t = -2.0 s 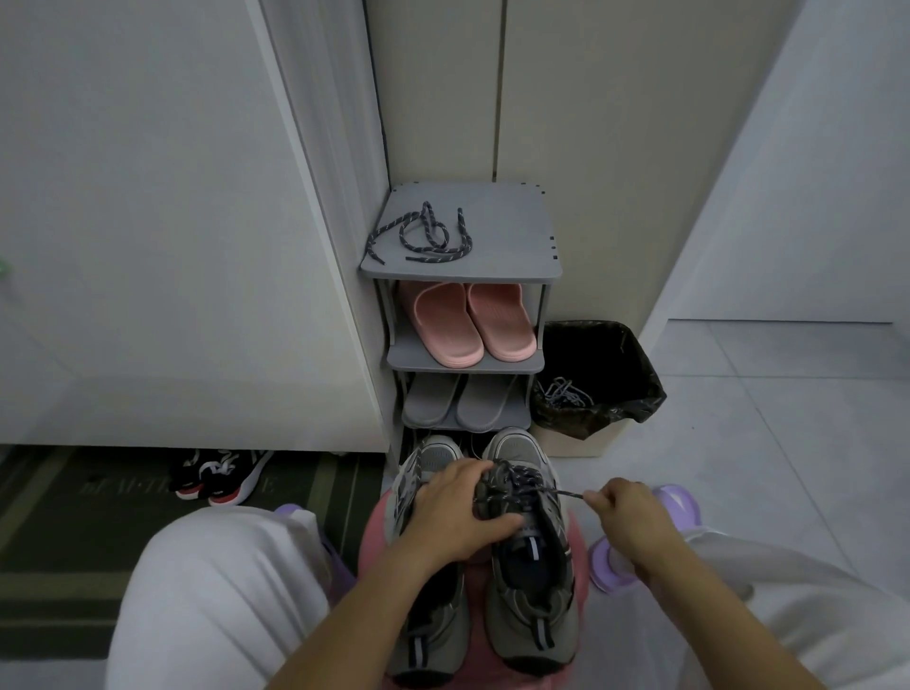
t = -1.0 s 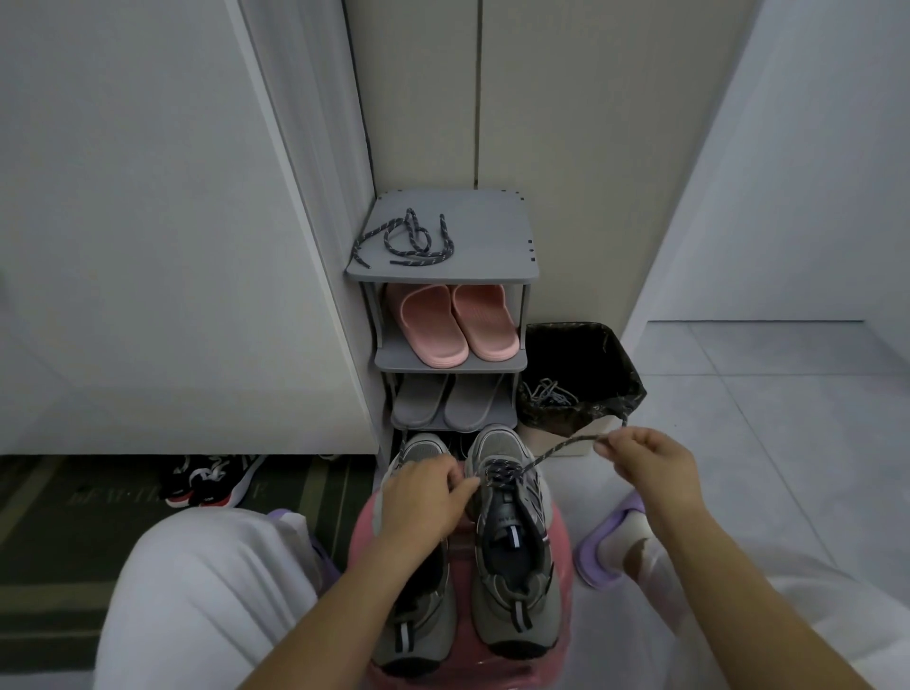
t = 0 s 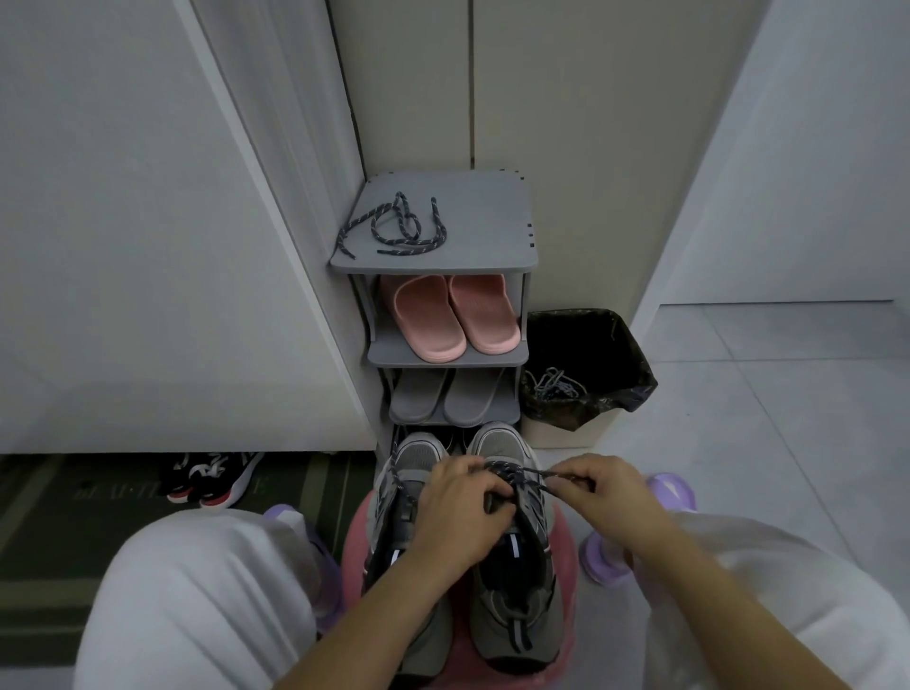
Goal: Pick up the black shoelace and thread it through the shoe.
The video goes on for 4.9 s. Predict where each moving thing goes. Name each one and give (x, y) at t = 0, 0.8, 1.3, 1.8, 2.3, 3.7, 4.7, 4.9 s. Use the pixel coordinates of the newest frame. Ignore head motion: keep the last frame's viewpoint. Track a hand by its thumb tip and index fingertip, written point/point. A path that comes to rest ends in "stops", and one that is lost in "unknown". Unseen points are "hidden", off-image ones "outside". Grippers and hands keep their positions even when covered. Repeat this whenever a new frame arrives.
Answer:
black speckled shoelace: (532, 474) (517, 487) (529, 494) (493, 486) (498, 484) (501, 489) (483, 446) (497, 427)
left hand: (514, 495)/(512, 475) (523, 496)/(516, 477) (511, 487)/(515, 491) (397, 479)/(395, 493) (445, 476)/(446, 461) (448, 547)/(442, 551) (464, 400)/(465, 430) (440, 381)/(453, 402)
right hand: (546, 480)/(538, 482) (527, 481)/(522, 483) (517, 507)/(530, 497) (524, 514)/(529, 518) (522, 516)/(522, 499) (527, 517)/(520, 489) (473, 460)/(476, 457) (481, 397)/(489, 411)

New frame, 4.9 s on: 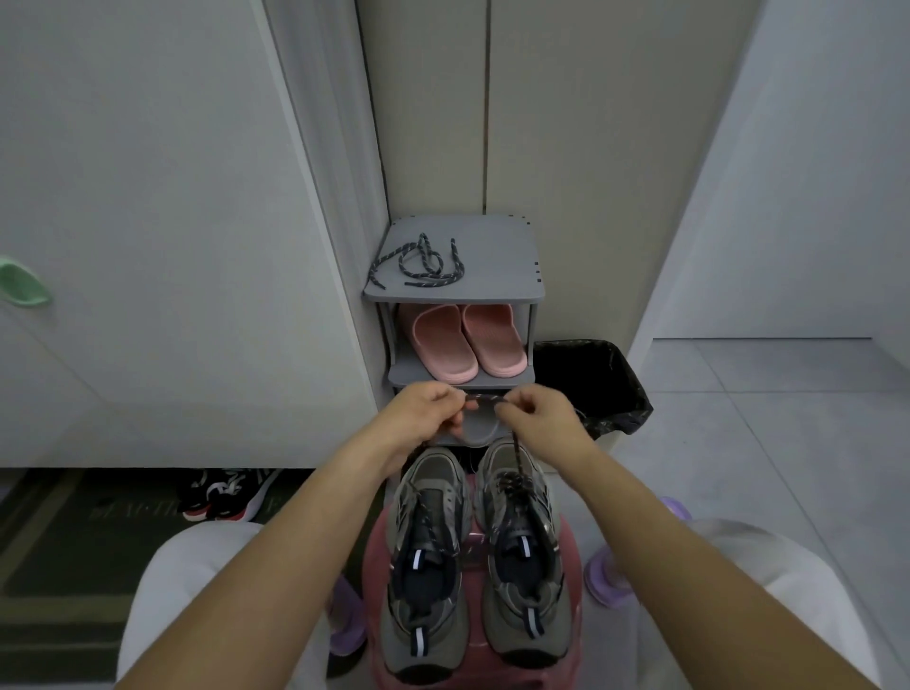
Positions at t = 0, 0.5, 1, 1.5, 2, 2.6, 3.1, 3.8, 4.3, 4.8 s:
black speckled shoelace: (512, 434) (498, 441) (501, 475) (499, 463) (501, 478) (505, 485) (522, 487) (520, 488) (539, 492) (548, 489)
left hand: (462, 393)/(474, 410) (482, 480)/(472, 490) (494, 481)/(487, 481) (503, 472)/(498, 468) (492, 482)/(487, 489) (515, 499)/(496, 496) (505, 505)/(482, 465) (509, 506)/(495, 480) (502, 503)/(491, 484) (520, 517)/(492, 498)
right hand: (497, 408)/(505, 419) (496, 416)/(498, 399) (510, 488)/(510, 490) (502, 493)/(506, 488) (512, 497)/(509, 497) (506, 505)/(506, 504) (547, 481)/(546, 486) (533, 479)/(529, 461) (585, 479)/(581, 484) (596, 472)/(596, 480)

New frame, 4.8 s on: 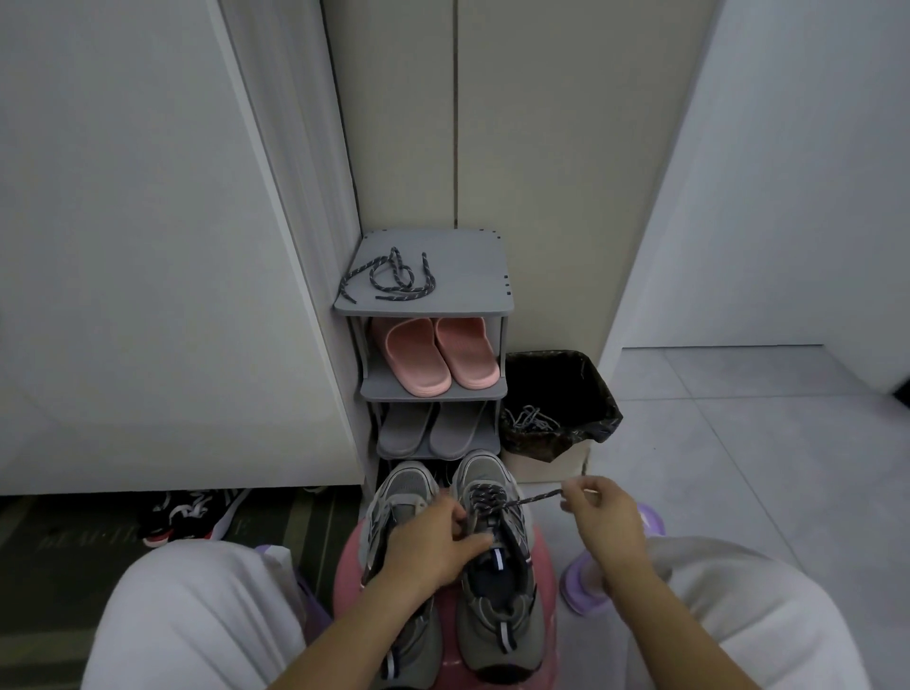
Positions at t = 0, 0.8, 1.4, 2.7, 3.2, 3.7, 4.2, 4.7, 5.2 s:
black speckled shoelace: (520, 501) (523, 507) (507, 506) (494, 508) (485, 507) (500, 507) (488, 509) stops
left hand: (492, 530)/(465, 512) (455, 499)/(455, 499) (503, 522)/(500, 510) (471, 506)/(474, 516) (402, 557)/(400, 563) (502, 517)/(497, 509) (470, 551)/(464, 556) (474, 563)/(468, 566) (479, 548)/(460, 552)
right hand: (566, 482)/(567, 490) (550, 449)/(537, 435) (522, 501)/(517, 507) (503, 543)/(532, 541) (502, 546)/(512, 537) (507, 538)/(513, 516) (504, 546)/(512, 511) (508, 542)/(509, 511) (497, 532)/(503, 520)

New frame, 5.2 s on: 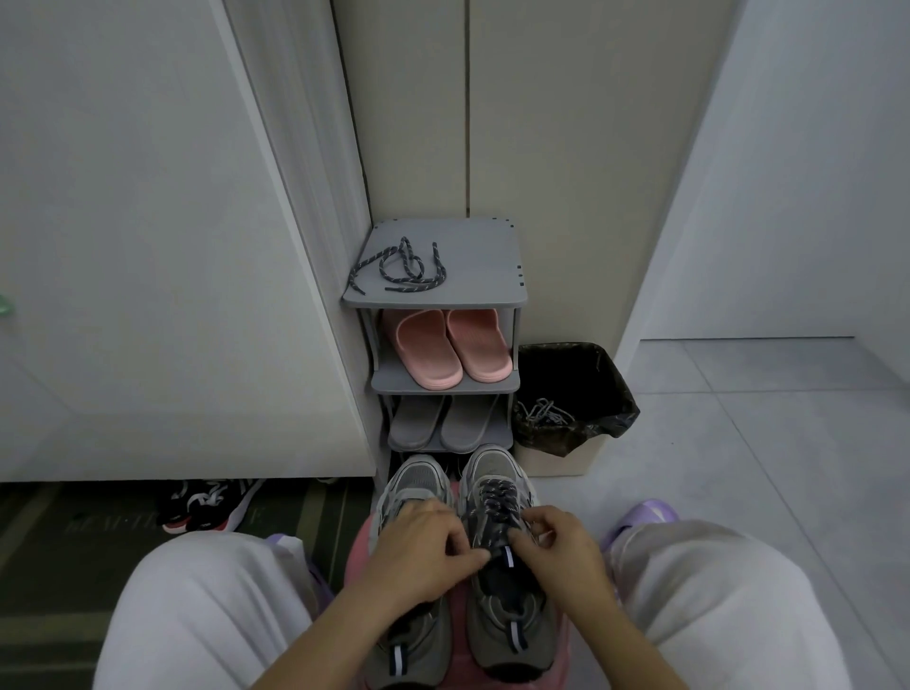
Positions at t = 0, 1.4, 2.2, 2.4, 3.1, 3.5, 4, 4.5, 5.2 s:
black speckled shoelace: (499, 508) (499, 505) (487, 450) (487, 462) (479, 489) (481, 483) (486, 482) stops
left hand: (489, 545)/(470, 549) (496, 521)/(487, 493) (461, 442)/(467, 443) (458, 476)/(457, 477) (468, 496)/(459, 499) (468, 501)/(465, 496) (470, 502)/(465, 496) (480, 498)/(474, 494) (495, 509)/(476, 490)
right hand: (508, 529)/(515, 517) (514, 513)/(523, 514) (487, 437)/(495, 445) (499, 435)/(506, 441) (496, 522)/(492, 506) (488, 517)/(483, 503) (490, 517)/(486, 507) (492, 517)/(485, 510) (497, 516)/(497, 519)

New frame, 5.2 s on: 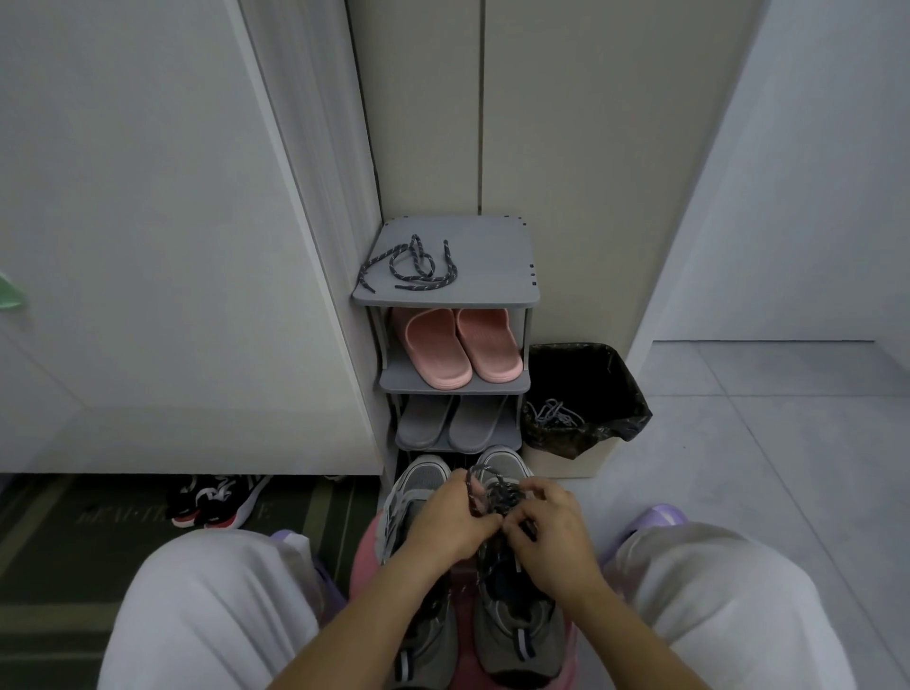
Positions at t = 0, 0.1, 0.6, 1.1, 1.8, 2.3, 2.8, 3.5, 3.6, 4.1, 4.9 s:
black speckled shoelace: (502, 492) (505, 495) (546, 520) (542, 548) (458, 503) stops
black speckled shoelace: (411, 266) (411, 266) (411, 266) (411, 266) (411, 266) (411, 266) (411, 266) (409, 253) (410, 248) (452, 216) (423, 297)
gray sneaker: (513, 572) (515, 572) (514, 570) (512, 577) (512, 577) (523, 568) (520, 516) stops
gray sneaker: (421, 582) (421, 582) hidden hidden (427, 578) (433, 577) (438, 522) stops
left hand: (504, 513)/(485, 493) (502, 514)/(479, 487) (502, 511)/(498, 487) (487, 491)/(489, 487) (416, 550)/(402, 520) (409, 534)/(399, 512) (425, 414)/(416, 407) (407, 274)/(407, 260) (404, 265)/(405, 238) (394, 203)/(397, 229) (414, 272)/(391, 287)
right hand: (506, 521)/(506, 523) (515, 521)/(515, 528) (621, 498)/(608, 502) (577, 500)/(568, 506) (419, 553)/(449, 542) (469, 600)/(500, 615) (464, 456)/(475, 458) (429, 264)/(436, 272) (431, 254)/(433, 260) (515, 211)/(518, 227) (400, 303)/(402, 273)

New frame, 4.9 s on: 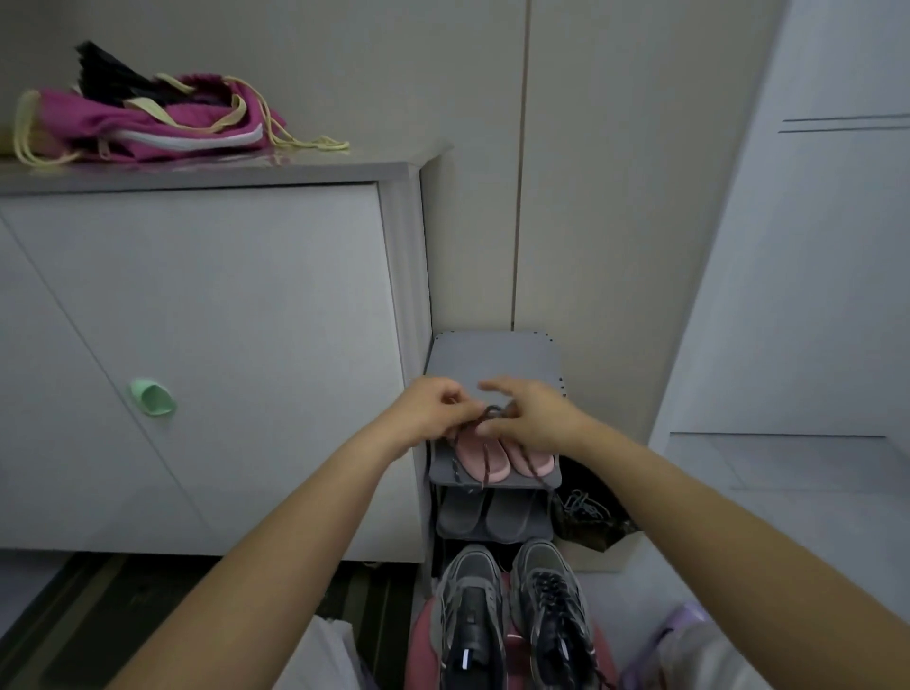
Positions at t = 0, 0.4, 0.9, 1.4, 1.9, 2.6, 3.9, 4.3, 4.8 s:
black speckled shoelace: (491, 421) (481, 457) (477, 475) (489, 494) (504, 512) (471, 580) (473, 586) (450, 579) (451, 595)
gray sneaker: (471, 630) (471, 630) (471, 630) (471, 630) (471, 630) outside outside outside outside
left hand: (487, 405)/(472, 417) (404, 466)/(405, 485) (467, 482)/(468, 480) (462, 546)/(465, 550) (469, 561)/(471, 572) (477, 595)/(482, 589) (474, 585)/(473, 594) (448, 578)/(446, 589) (433, 591)/(431, 591)
right hand: (478, 428)/(475, 403) (552, 450)/(577, 466) (487, 463)/(485, 470) (507, 470)/(507, 475) (474, 543)/(490, 566) (501, 569)/(512, 576) (481, 596)/(499, 609) (498, 607)/(511, 609) (491, 605)/(498, 619)

